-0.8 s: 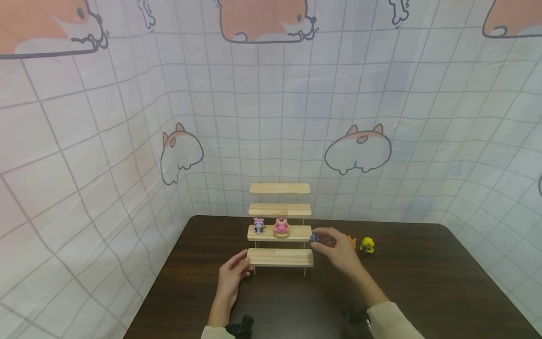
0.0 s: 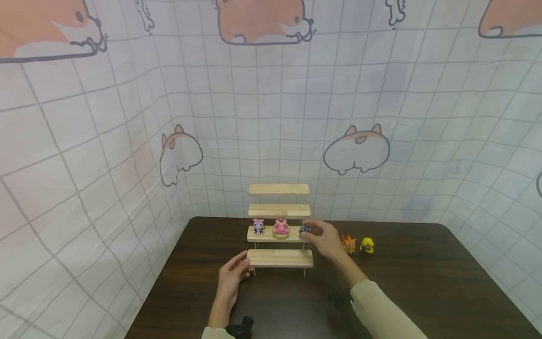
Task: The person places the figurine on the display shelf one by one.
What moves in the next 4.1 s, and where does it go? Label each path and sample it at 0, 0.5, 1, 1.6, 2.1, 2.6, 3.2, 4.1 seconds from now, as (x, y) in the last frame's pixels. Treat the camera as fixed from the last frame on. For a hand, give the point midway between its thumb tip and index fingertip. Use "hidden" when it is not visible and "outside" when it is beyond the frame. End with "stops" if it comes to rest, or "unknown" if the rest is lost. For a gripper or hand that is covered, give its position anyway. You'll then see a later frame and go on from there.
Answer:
right hand: (300, 226) (299, 225) (298, 224) (298, 224) (300, 222) (324, 230) (367, 241) (372, 244)

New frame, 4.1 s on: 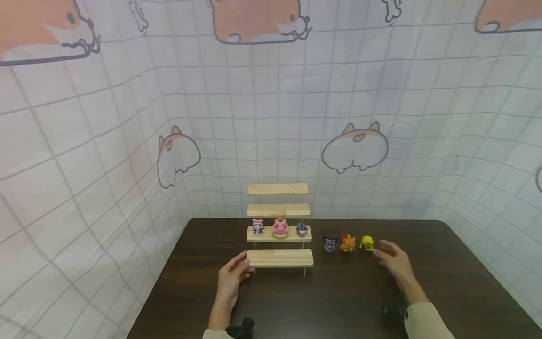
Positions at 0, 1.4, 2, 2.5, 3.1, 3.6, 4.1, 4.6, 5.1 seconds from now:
yellow figurine: (367, 243) (366, 242) (370, 241) (368, 239) (368, 240) (359, 242) (341, 245) (323, 246) (307, 248)
right hand: (372, 242) (362, 237) (366, 236) (365, 234) (363, 235) (353, 237) (337, 240) (320, 242) (303, 243)

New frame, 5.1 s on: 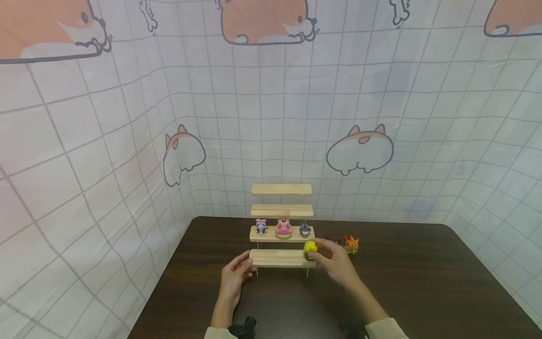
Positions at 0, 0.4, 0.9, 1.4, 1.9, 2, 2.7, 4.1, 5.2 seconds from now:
yellow figurine: (310, 249) (296, 249) (279, 249) (269, 249) (265, 249) (264, 249) stops
right hand: (306, 244) (292, 244) (276, 243) (267, 244) (263, 244) (262, 244) (260, 245) (260, 246) (301, 259)

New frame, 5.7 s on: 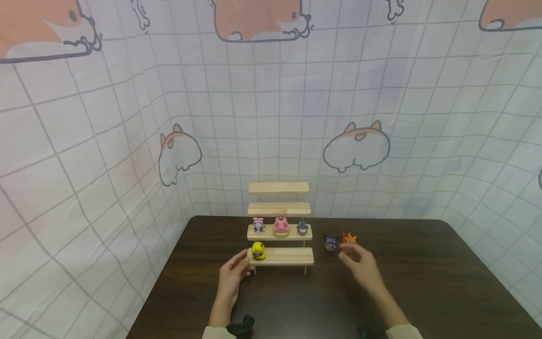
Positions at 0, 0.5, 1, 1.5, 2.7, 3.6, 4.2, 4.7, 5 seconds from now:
right hand: (336, 247) (352, 244) (350, 240) stops

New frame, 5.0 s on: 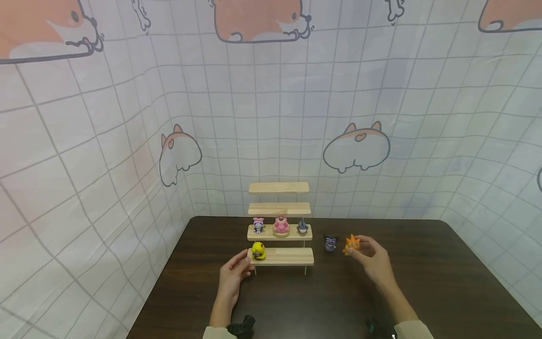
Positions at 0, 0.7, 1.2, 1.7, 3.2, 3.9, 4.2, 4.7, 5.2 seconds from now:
orange spiky figurine: (352, 244) (340, 248) (327, 250) (311, 251) (285, 248) stops
right hand: (347, 239) (336, 243) (323, 246) (308, 248) (282, 245) stops

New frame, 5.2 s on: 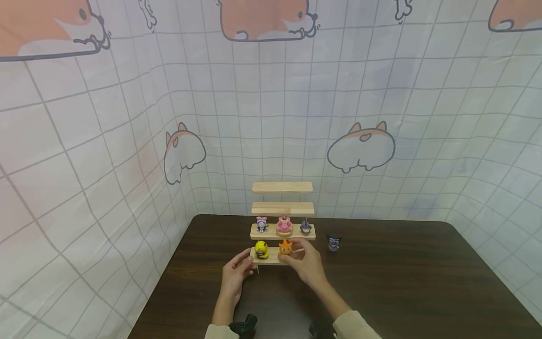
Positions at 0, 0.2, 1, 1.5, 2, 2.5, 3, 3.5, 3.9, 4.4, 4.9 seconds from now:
right hand: (283, 246) (288, 249) (332, 242) (336, 237) (331, 236) stops

